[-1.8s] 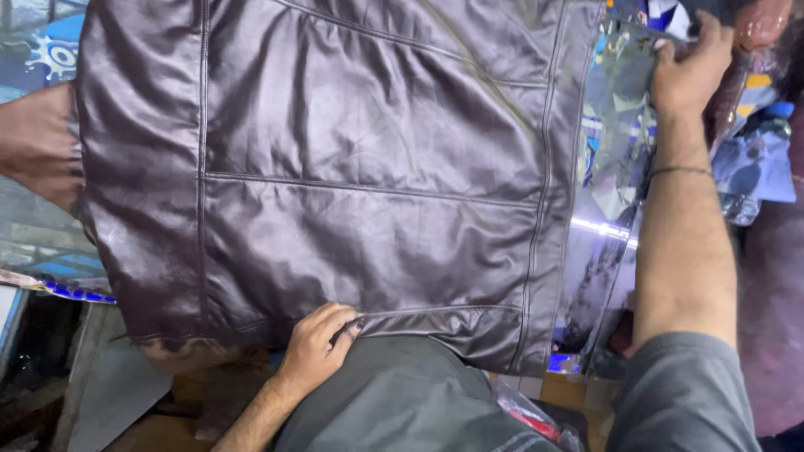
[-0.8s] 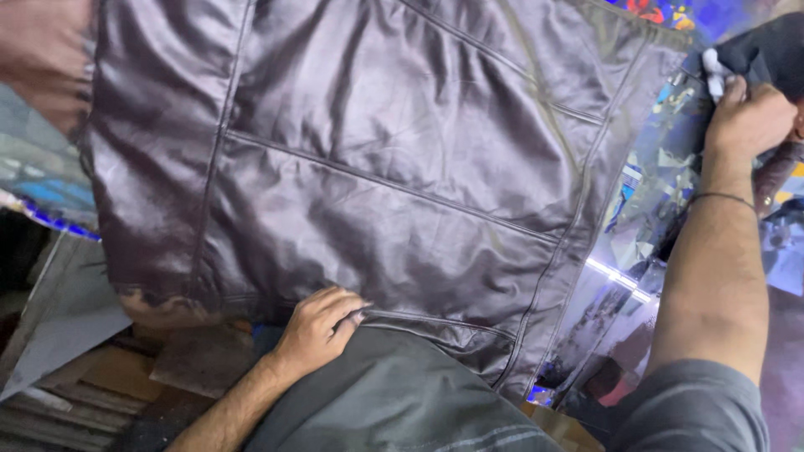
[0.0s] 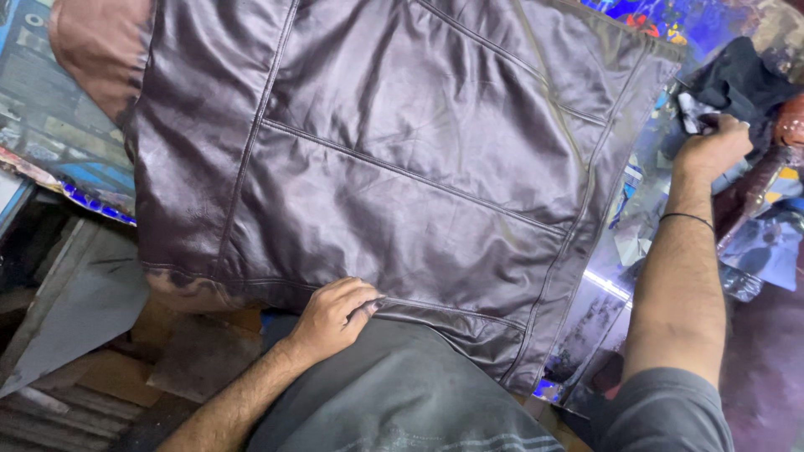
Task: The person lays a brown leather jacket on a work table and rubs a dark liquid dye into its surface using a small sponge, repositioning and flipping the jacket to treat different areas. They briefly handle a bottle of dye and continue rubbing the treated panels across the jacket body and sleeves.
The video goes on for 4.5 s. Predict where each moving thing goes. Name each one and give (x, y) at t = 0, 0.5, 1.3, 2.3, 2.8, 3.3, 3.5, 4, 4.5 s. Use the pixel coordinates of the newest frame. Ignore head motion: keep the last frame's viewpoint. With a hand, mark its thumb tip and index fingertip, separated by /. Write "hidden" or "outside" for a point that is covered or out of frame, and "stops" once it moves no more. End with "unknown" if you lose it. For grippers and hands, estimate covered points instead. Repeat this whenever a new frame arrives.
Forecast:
brown leather jacket: (396, 169) (381, 182) (400, 194) (413, 190) (397, 211) (378, 198) (378, 187) (352, 182) (358, 173)
small dye-soaked sponge: (604, 373) (604, 373) (604, 373) (604, 373) (629, 369) (559, 294) (524, 258) (244, 131) (249, 102)
left hand: (370, 305)/(373, 296) (344, 318)/(345, 310) (141, 265)/(133, 251) (180, 284)/(193, 261) (180, 286)/(195, 263) (179, 274)/(197, 254) (187, 264)/(201, 253) (182, 265)/(194, 261) (191, 262)/(199, 266)
right hand: (714, 124)/(711, 103) (653, 201)/(692, 189) (527, 358)/(553, 349) (546, 352)/(548, 346) (610, 364)/(647, 372) unknown

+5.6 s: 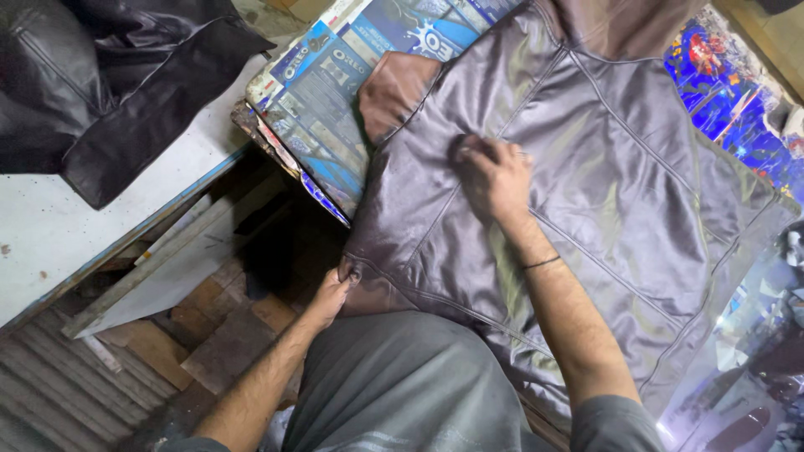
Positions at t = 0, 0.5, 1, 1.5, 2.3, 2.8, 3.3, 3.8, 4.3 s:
brown leather jacket: (565, 232) (563, 229) (561, 219) (558, 214) (540, 223) (535, 224) (552, 241) (551, 237) (550, 229)
small dye-soaked sponge: (469, 152) (482, 140) (538, 95) (485, 98) (455, 124) (438, 103) (475, 157) (730, 400) outside
left hand: (364, 268)/(365, 274) (365, 267)/(365, 272) (334, 236)/(325, 228) (394, 58)/(379, 28) (379, 63)/(372, 40) (382, 60)/(375, 38) (386, 61)/(378, 38) (334, 152)/(315, 124) (333, 258)/(337, 241)
right hand: (471, 173)/(466, 152) (483, 150)/(484, 135) (525, 104)/(538, 86) (487, 107)/(482, 86) (466, 134)/(461, 117) (436, 118)/(433, 100) (474, 168)/(476, 149) (712, 396)/(741, 397) outside

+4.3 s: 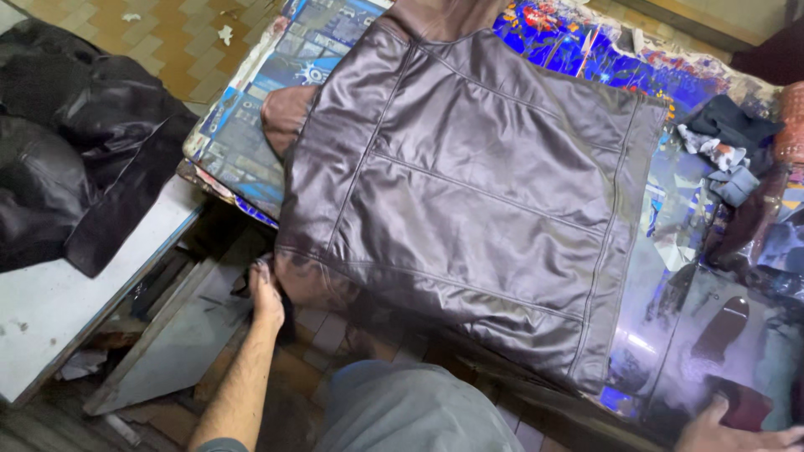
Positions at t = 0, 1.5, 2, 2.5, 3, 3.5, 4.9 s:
brown leather jacket: (459, 188) (459, 191) (342, 240) (311, 442) (380, 423) (445, 269) (440, 206)
left hand: (262, 252)/(269, 242) (282, 205)/(290, 185) outside/(101, 435) (303, 411)/(324, 345) (170, 427)/(194, 340) (234, 153)/(237, 79) unknown
right hand: (712, 400)/(790, 424) (610, 341)/(644, 312) (606, 365)/(630, 326) (613, 406)/(622, 362) outside outside (602, 316)/(636, 313)

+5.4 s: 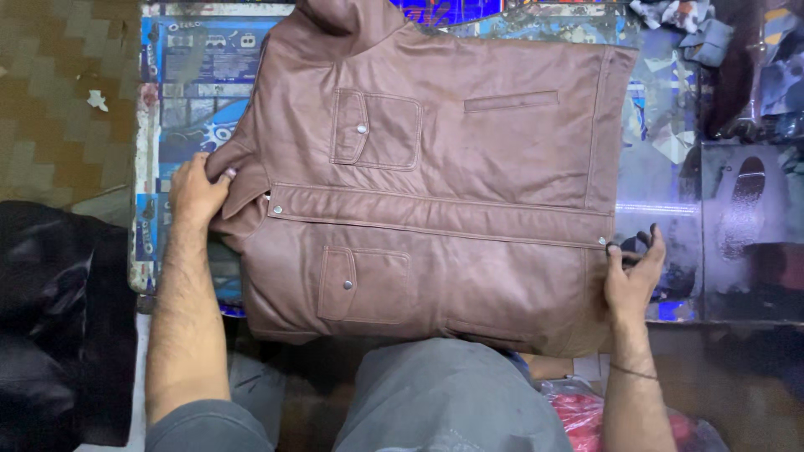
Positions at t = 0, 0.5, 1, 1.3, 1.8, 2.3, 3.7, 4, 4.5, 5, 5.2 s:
small dye-soaked sponge: (775, 267) (775, 267) (775, 267) (775, 267) (782, 263) (797, 169) (776, 238) (759, 243) (757, 241) (675, 160) (605, 128)
left hand: (236, 167)/(209, 149) (197, 193)/(179, 182) (402, 122)/(405, 91) (442, 122)/(439, 85) (605, 144)/(600, 100) (616, 154)/(608, 113) (575, 120)/(578, 94) (576, 119)/(577, 95) (577, 120)/(578, 93) (571, 119)/(575, 98) (569, 119)/(571, 101)
right hand: (614, 249)/(657, 228) (637, 287)/(679, 278) (633, 276)/(674, 273) (625, 281)/(667, 277) (760, 266)/(796, 251) (772, 181)/(793, 162) (767, 248)/(757, 237) (770, 243)/(759, 238) (775, 249)/(772, 234) (682, 180)/(688, 159) (617, 137)/(608, 124)

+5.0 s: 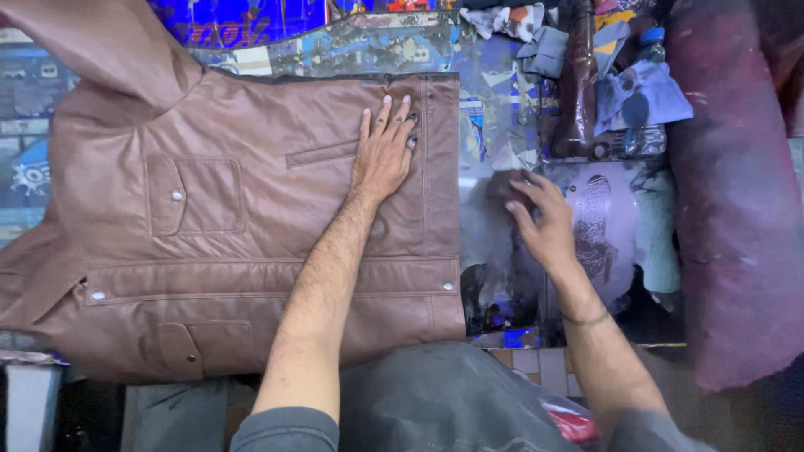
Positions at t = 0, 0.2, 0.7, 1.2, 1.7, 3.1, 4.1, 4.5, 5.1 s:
small dye-soaked sponge: (509, 187) (443, 153) (444, 95) (440, 79) (436, 98) (438, 116) (444, 162) (433, 180) (431, 231)
left hand: (411, 144)/(413, 121) (408, 145)/(409, 125) (405, 147)/(408, 127) (405, 147)/(405, 127) (405, 147)/(401, 129) (395, 144)/(398, 117) (394, 158)/(396, 128) (397, 203)/(397, 164) (399, 202)/(400, 166)
right hand: (512, 210)/(516, 188) (453, 163)/(439, 151) (460, 116)/(441, 103) (450, 102)/(434, 93) (450, 111)/(436, 101) (450, 141)/(433, 134) (462, 178)/(443, 171) (451, 203)/(434, 196) (460, 229)/(438, 223)

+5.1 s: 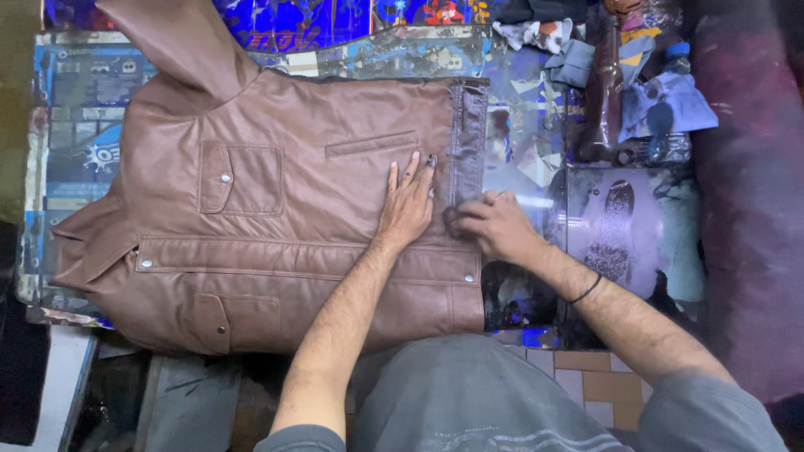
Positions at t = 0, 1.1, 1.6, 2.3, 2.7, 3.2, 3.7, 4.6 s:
small dye-soaked sponge: (459, 222) (468, 241) (463, 239) (484, 242) (477, 246) (469, 244) (494, 239) (464, 248)
right hand: (486, 225)/(465, 217) (487, 255)/(468, 246) (484, 254)/(463, 252) (504, 252)/(486, 251) (506, 260)/(483, 253) (489, 256)/(477, 244) (492, 251)/(492, 238) (460, 249)/(468, 239)

